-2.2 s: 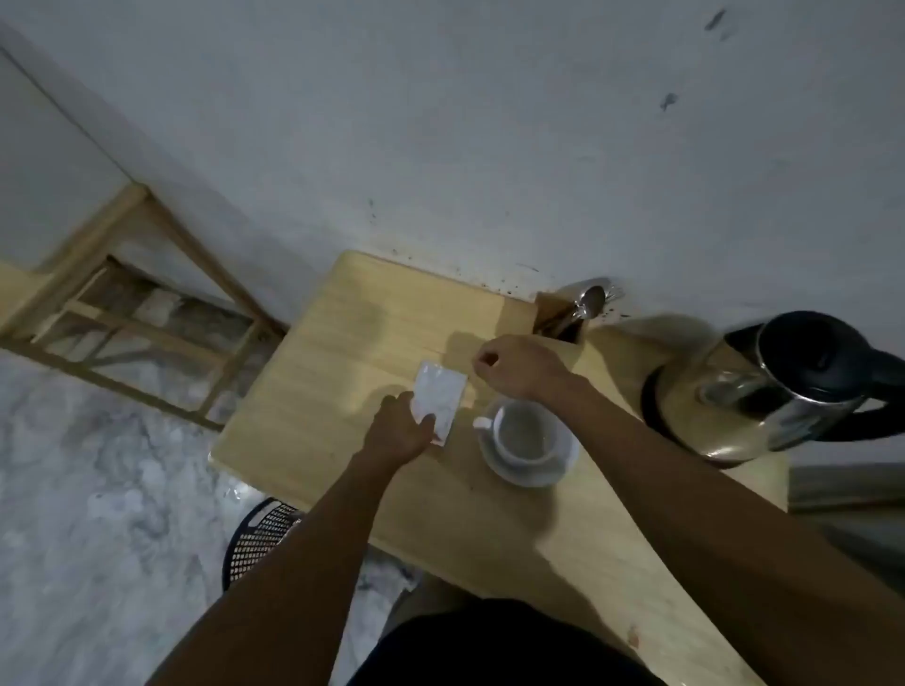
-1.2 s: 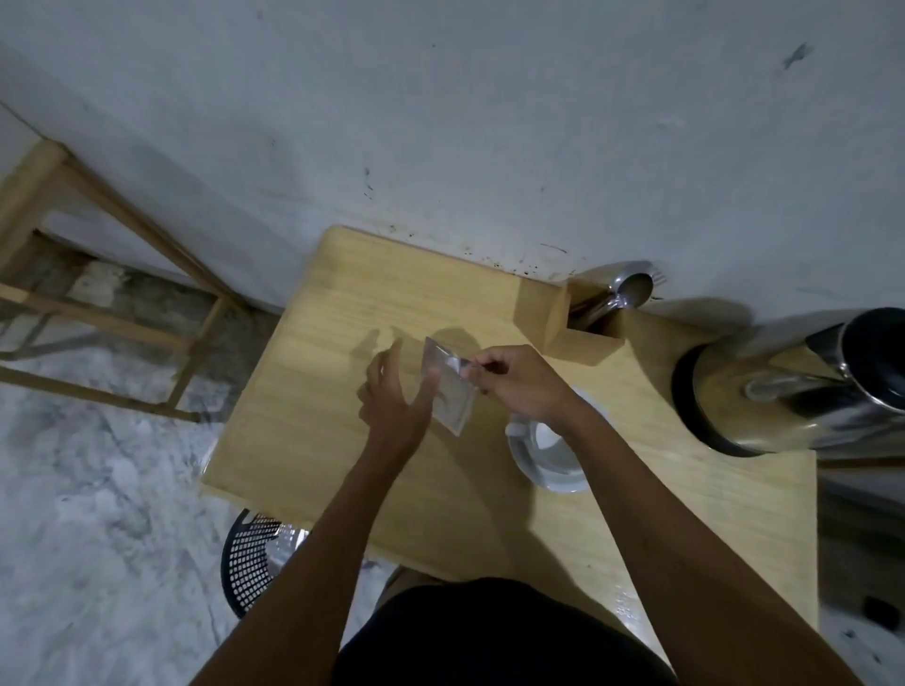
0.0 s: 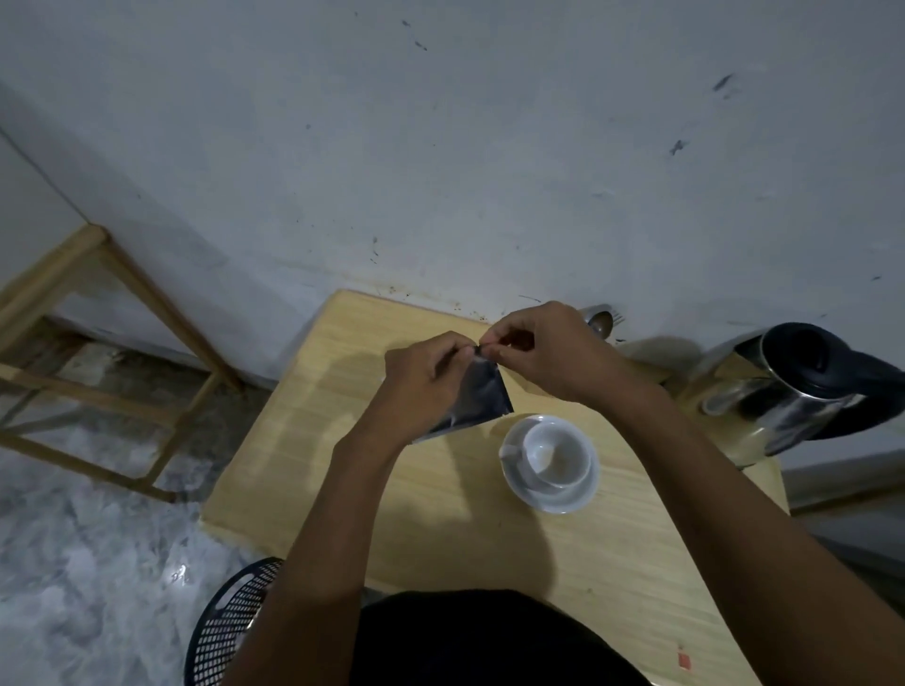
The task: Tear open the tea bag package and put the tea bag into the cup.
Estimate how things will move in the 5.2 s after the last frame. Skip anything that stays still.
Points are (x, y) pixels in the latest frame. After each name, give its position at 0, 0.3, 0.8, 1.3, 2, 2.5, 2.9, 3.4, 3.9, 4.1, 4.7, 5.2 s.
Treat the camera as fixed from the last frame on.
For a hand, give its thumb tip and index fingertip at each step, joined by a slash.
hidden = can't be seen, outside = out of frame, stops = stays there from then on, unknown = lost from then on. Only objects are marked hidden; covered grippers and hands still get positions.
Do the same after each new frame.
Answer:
silver foil tea packet: (474, 395) (485, 381) (488, 390) (493, 401) (495, 393) (497, 396) (486, 401) (484, 396) (482, 397) (447, 385) (412, 380) (395, 405)
narrow foil strip: hidden hidden hidden hidden hidden hidden hidden hidden hidden (483, 366) (517, 409) (437, 456)
left hand: (468, 349)/(481, 361) (480, 337)/(489, 353) (482, 337)/(493, 359) (496, 344)/(502, 367) (488, 330)/(508, 348) (489, 336)/(504, 354) (483, 332)/(496, 352) (484, 350)/(494, 367) (482, 347)/(497, 357) (444, 334)/(459, 346) (396, 336)/(414, 343) (376, 363)/(388, 363)
right hand: (485, 348)/(482, 349) (497, 342)/(494, 343) (495, 344)/(492, 349) (503, 355)/(502, 357) (514, 349)/(509, 350) (502, 355)/(507, 355) (506, 347)/(504, 348) (495, 354)/(492, 347) (503, 351)/(503, 356) (495, 371)/(492, 376) (532, 391)/(536, 370) (444, 414)/(447, 410)

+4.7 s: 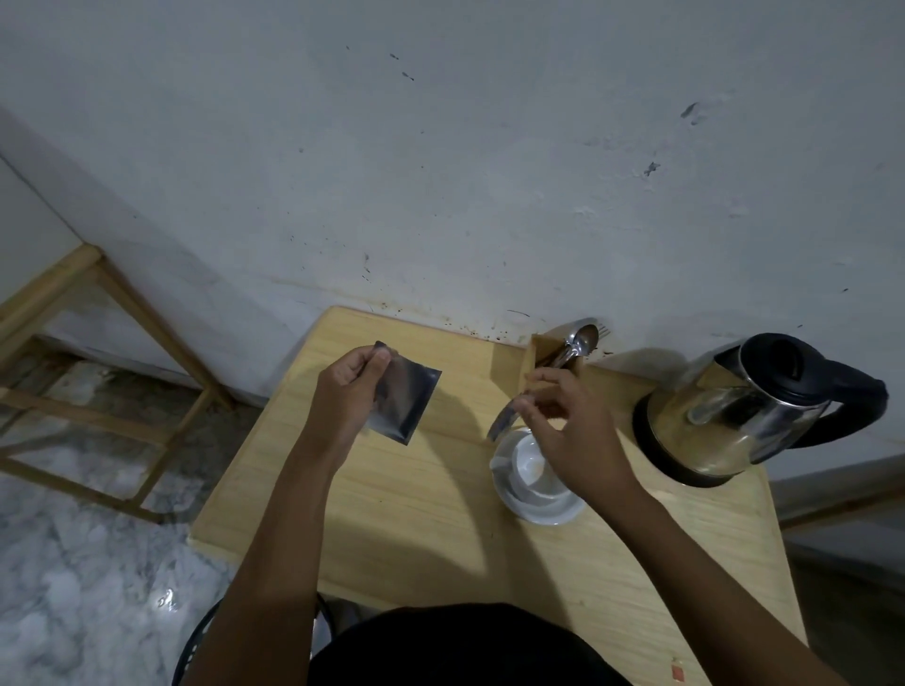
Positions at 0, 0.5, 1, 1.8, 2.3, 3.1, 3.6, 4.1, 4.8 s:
silver foil tea packet: (400, 393) (382, 419) (477, 438) (559, 481) (562, 450) stops
narrow foil strip: (502, 420) (430, 470) stops
left hand: (385, 350)/(402, 357) (365, 378)/(377, 378) (475, 393)/(485, 398) (538, 456)/(536, 470) (537, 442)/(536, 445) (533, 438)/(531, 443) (540, 440)/(536, 453) (547, 439)/(545, 439) (543, 434)/(545, 435)
right hand: (517, 403)/(521, 382) (433, 428)/(436, 424) (504, 441)/(498, 450) (582, 519)/(578, 506) (584, 455)/(580, 441) (594, 445)/(589, 446) (588, 450)/(587, 452) (589, 445)/(589, 445) (584, 444)/(580, 439)

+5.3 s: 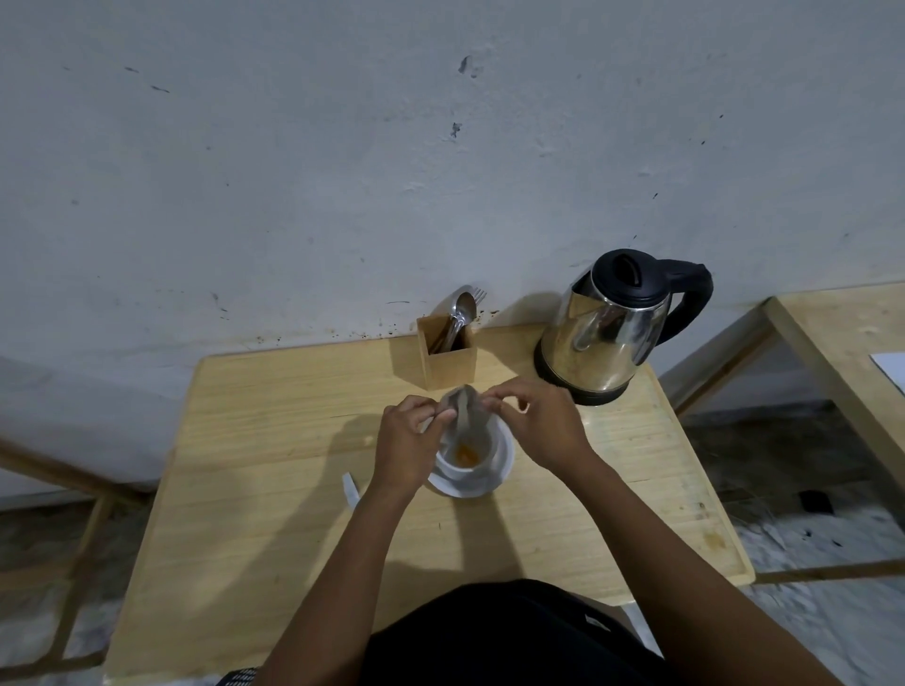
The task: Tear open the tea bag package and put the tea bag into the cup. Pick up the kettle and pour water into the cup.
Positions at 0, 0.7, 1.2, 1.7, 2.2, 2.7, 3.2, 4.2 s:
silver foil tea packet: (465, 414) (469, 412) (468, 401) (440, 421) (390, 427) (375, 455) stops
left hand: (452, 410)/(451, 413) (460, 411)/(459, 410) (415, 401)/(416, 424) (430, 423)/(439, 439) (383, 435)/(383, 455) (384, 468)/(357, 440) (410, 451)/(405, 444) (437, 440)/(440, 459)
right hand: (486, 407)/(480, 404) (494, 400)/(486, 392) (507, 402)/(501, 393) (483, 430)/(470, 416) (452, 420)/(451, 423) (451, 465)/(472, 407) (448, 469)/(472, 412) (675, 282)/(680, 271)

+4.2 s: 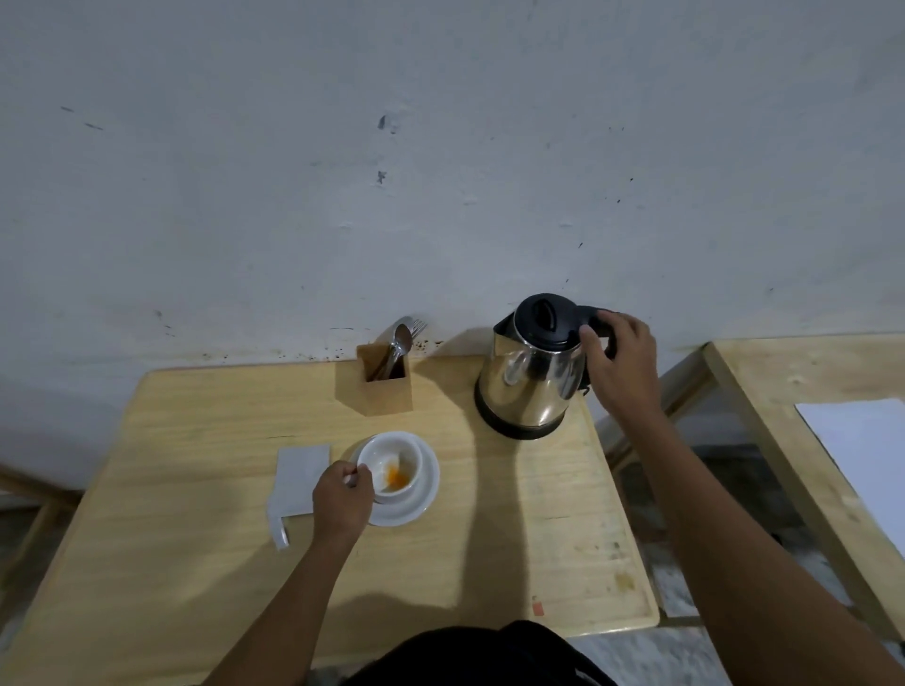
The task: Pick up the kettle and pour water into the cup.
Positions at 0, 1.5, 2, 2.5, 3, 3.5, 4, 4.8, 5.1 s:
steel electric kettle: (534, 366) (519, 362) (485, 416) (481, 424) (489, 420) (506, 419) (509, 417) stops
left hand: (361, 467)/(363, 486) (364, 470)/(367, 459) stops
right hand: (586, 328)/(596, 317) (538, 292)/(596, 315) (429, 359)/(500, 347) (401, 386)/(462, 360) (397, 393)/(454, 357) (406, 394)/(457, 356) (410, 390)/(463, 355) (407, 388)/(457, 349) (407, 388)/(457, 350)

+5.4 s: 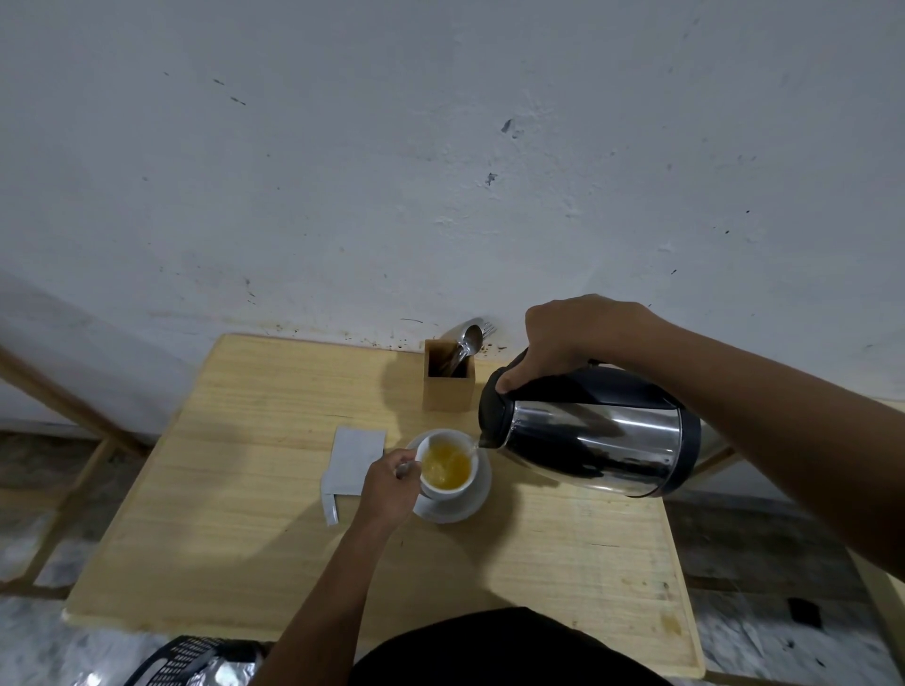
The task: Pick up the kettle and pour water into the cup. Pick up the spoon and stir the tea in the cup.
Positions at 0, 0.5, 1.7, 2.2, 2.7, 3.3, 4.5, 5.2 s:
steel electric kettle: (588, 427) (587, 428) (610, 393) (600, 386) (600, 387) (611, 385) stops
metal spoon: (467, 347) (467, 347) (467, 347) (467, 347) (467, 347) (467, 347) (527, 413) (488, 473)
right hand: (494, 388)/(548, 358) (496, 384)/(552, 356) (680, 343)/(710, 388) (674, 337)/(701, 373) (704, 327)/(678, 351) (494, 361)/(500, 370) (530, 382)/(522, 384) (505, 497)/(489, 499)

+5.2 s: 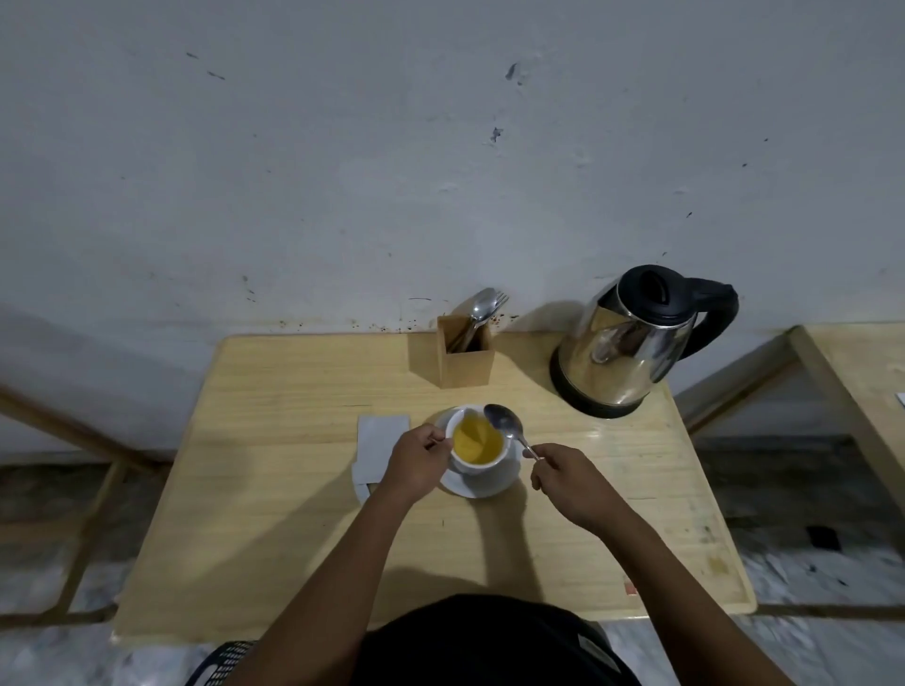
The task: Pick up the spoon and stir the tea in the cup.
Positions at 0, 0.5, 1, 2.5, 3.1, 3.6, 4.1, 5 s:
metal spoon: (523, 443) (510, 449) (492, 425) (489, 429) (505, 424) (533, 446) (524, 447) (513, 455)
right hand: (544, 464)/(527, 468) (534, 440)/(523, 440) (506, 406)/(514, 407) (509, 407)/(514, 407) (519, 426)/(516, 423) (553, 475)/(546, 458) (546, 473)/(536, 460) (535, 480)/(526, 469)

